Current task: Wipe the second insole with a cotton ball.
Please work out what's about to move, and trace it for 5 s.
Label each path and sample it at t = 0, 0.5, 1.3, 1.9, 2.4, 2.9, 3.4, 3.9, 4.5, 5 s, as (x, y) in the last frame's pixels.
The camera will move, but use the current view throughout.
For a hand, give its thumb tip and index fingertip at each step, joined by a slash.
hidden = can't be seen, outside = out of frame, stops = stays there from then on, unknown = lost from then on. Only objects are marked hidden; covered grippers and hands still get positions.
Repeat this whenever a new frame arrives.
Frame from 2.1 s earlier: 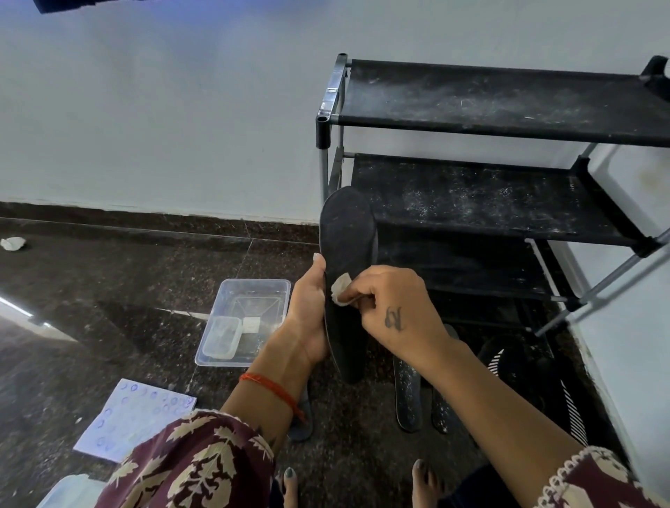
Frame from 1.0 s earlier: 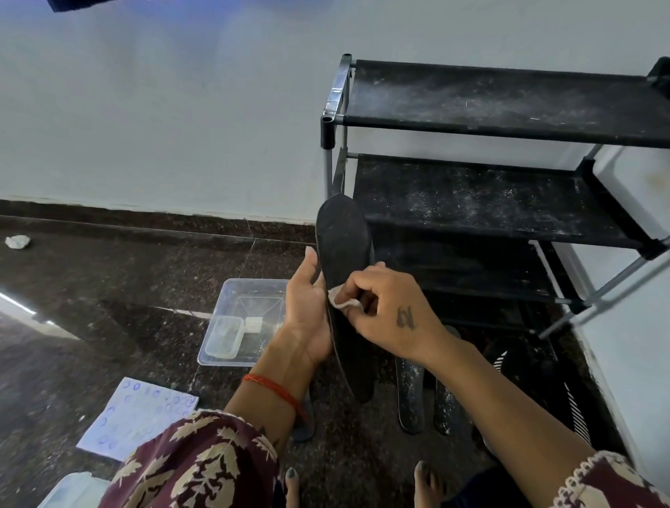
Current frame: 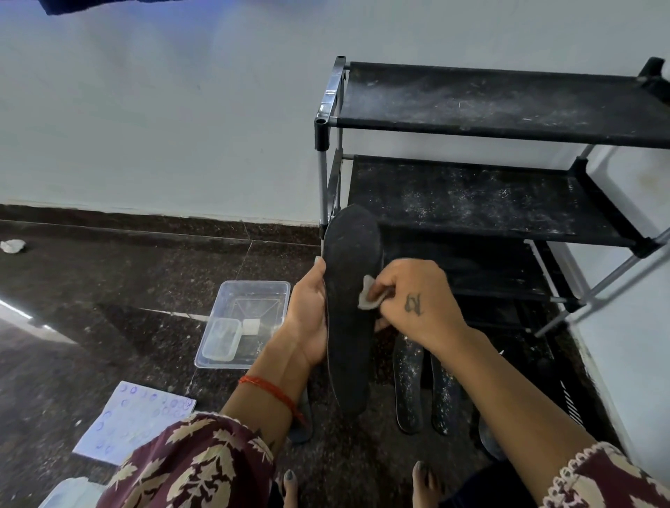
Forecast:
black insole: (351, 306) (348, 309) (353, 319) (350, 326) (354, 336) (359, 345) (361, 351) (360, 354) (359, 360) (361, 364)
white cotton ball: (367, 294) (345, 310) (361, 299) (356, 303) (341, 285) (353, 271) (369, 260) (378, 249) (377, 261) (349, 294)
left hand: (327, 257)/(375, 265) (322, 254)/(369, 264) (330, 257)/(377, 270) (332, 255)/(380, 269) (329, 258)/(382, 276) (343, 263)/(378, 274) (346, 263)/(390, 271) (346, 260)/(389, 268) (338, 258)/(384, 266) (332, 260)/(384, 270)
right hand: (386, 294)/(363, 292) (360, 315)/(337, 311) (374, 294)/(355, 291) (366, 300)/(350, 298) (343, 290)/(332, 282) (356, 278)/(343, 265) (372, 268)/(364, 254) (386, 258)/(379, 249) (382, 266)/(374, 254) (352, 292)/(341, 288)

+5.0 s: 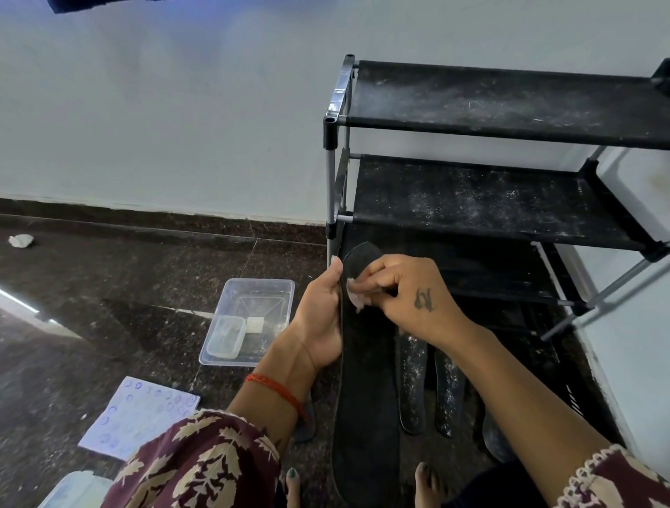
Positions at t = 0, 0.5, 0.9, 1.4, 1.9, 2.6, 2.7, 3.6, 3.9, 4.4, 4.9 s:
white cotton ball: (356, 294) (374, 253) (364, 285) (343, 295) (346, 263) (349, 261) (363, 251) (383, 242) (339, 279) (339, 283) (375, 269)
left hand: (340, 259)/(391, 271) (341, 256)/(392, 269) (326, 253)/(385, 270) (310, 249)/(377, 266) (316, 250)/(383, 269) (324, 247)/(390, 273) (328, 246)/(399, 275) (331, 249)/(389, 269) (327, 255)/(380, 275) (331, 255)/(387, 276) (337, 258)/(387, 274)
right hand: (359, 292)/(348, 287) (371, 261)/(368, 239) (381, 289)/(360, 278) (355, 297)/(339, 290) (354, 277)/(341, 255) (362, 262)/(345, 250) (378, 255)/(358, 247) (387, 248)/(384, 238) (348, 283)/(335, 280) (352, 286)/(339, 277) (382, 274)/(370, 275)

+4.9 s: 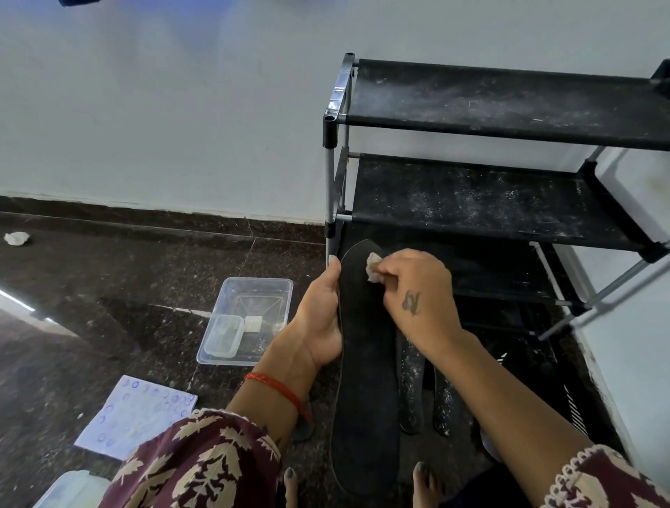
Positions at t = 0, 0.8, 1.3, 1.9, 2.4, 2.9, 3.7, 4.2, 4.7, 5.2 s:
black insole: (368, 360) (364, 360) (361, 356) (357, 352) (355, 345) (355, 344) (358, 337) (354, 332) (356, 331) (355, 326)
white cotton ball: (374, 268) (349, 283) (381, 269) (379, 281) (357, 317) (338, 297) (375, 269) (339, 295) (344, 273) (355, 271)
left hand: (336, 257)/(386, 273) (337, 255)/(397, 280) (341, 255)/(391, 276) (338, 251)/(390, 272) (334, 247)/(383, 271) (331, 254)/(377, 278) (340, 256)/(389, 276) (325, 257)/(369, 266) (336, 259)/(380, 276) (329, 255)/(380, 268)
right hand: (381, 274)/(369, 274) (358, 290)/(344, 282) (393, 277)/(378, 266) (386, 284)/(371, 278) (372, 313)/(351, 312) (344, 302)/(331, 299) (383, 276)/(365, 268) (345, 301)/(332, 297) (356, 280)/(341, 276) (363, 277)/(355, 270)

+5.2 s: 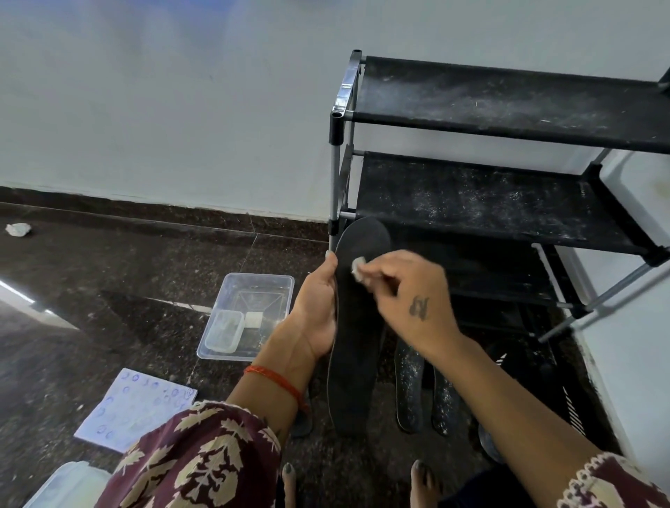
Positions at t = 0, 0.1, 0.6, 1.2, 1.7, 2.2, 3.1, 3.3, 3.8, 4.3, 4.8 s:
black insole: (358, 324) (357, 324) (357, 323) (351, 320) (349, 317) (347, 317) (350, 317) (354, 321) (341, 326) (334, 322) (331, 322)
white cotton ball: (359, 269) (339, 284) (368, 288) (347, 283) (362, 304) (340, 321) (403, 259) (394, 253) (365, 299) (372, 277) (374, 264)
left hand: (333, 252)/(384, 267) (335, 256)/(378, 280) (341, 258)/(385, 279) (323, 256)/(369, 271) (323, 255)/(371, 267) (322, 254)/(368, 268) (326, 250)/(381, 277) (337, 247)/(393, 272) (338, 248)/(387, 267) (328, 247)/(378, 262) (322, 246)/(367, 256)
right hand: (367, 275)/(359, 268) (347, 290)/(336, 283) (379, 292)/(360, 288) (351, 286)/(340, 281) (373, 304)/(358, 313) (357, 319)/(334, 320) (410, 260)/(399, 259) (398, 257)/(390, 238) (368, 302)/(359, 294) (377, 276)/(368, 267) (379, 264)/(372, 256)

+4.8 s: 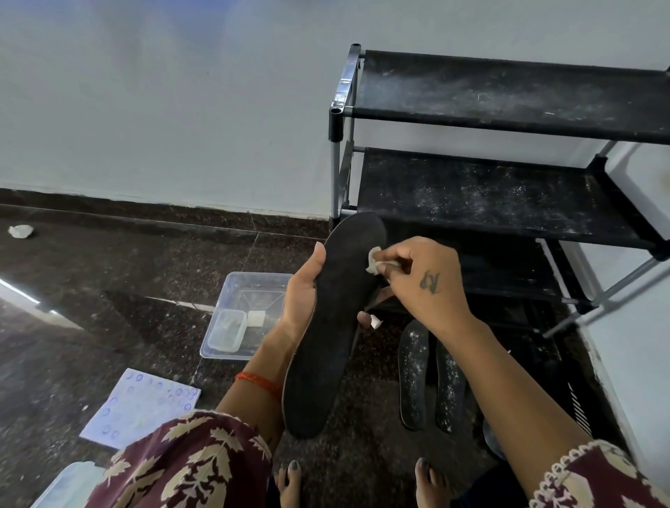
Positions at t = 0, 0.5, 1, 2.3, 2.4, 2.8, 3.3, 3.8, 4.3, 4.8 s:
black insole: (333, 322) (335, 315) (353, 288) (349, 284) (350, 286) (356, 280) (347, 283) (349, 284) (351, 278) (343, 264)
white cotton ball: (376, 262) (373, 280) (349, 285) (336, 310) (332, 313) (383, 274) (339, 341) (330, 335) (354, 305) (350, 333)
left hand: (322, 245)/(368, 255) (319, 243)/(374, 261) (330, 250)/(376, 278) (321, 251)/(372, 265) (318, 253)/(368, 267) (333, 254)/(383, 267) (318, 256)/(370, 275) (330, 263)/(379, 276) (346, 259)/(389, 280) (322, 252)/(376, 265)
right hand: (381, 263)/(374, 254) (368, 275)/(365, 269) (347, 278)/(342, 271) (337, 304)/(330, 292) (330, 314)/(321, 307) (390, 281)/(376, 271) (359, 334)/(334, 338) (338, 336)/(324, 330) (357, 311)/(347, 304) (363, 333)/(351, 337)

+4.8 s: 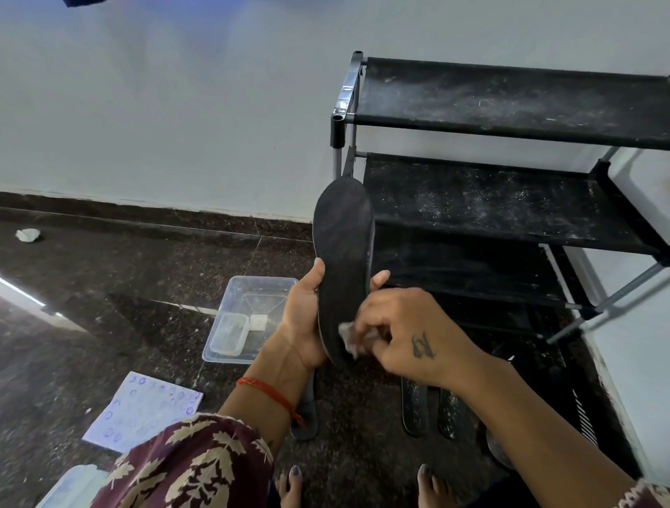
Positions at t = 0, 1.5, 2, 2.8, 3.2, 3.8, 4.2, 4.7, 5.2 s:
black insole: (344, 269) (345, 268) (359, 278) (345, 368) (352, 379) stops
white cotton ball: (351, 338) (331, 326) (409, 255) (392, 266) (341, 290) (340, 296) (354, 271) (375, 270) (346, 319)
left hand: (324, 257)/(378, 270) (324, 256)/(374, 274) (341, 260)/(392, 290) (318, 248)/(378, 264) (330, 258)/(385, 272) (329, 258)/(382, 273) (338, 261)/(397, 283) (338, 257)/(402, 281) (311, 249)/(385, 281)
right hand: (364, 338)/(352, 342) (332, 330)/(326, 319) (407, 247)/(405, 241) (391, 262)/(386, 252) (342, 295)/(343, 298) (339, 300)/(340, 296) (360, 271)/(354, 267) (381, 271)/(375, 270) (350, 318)/(345, 318)

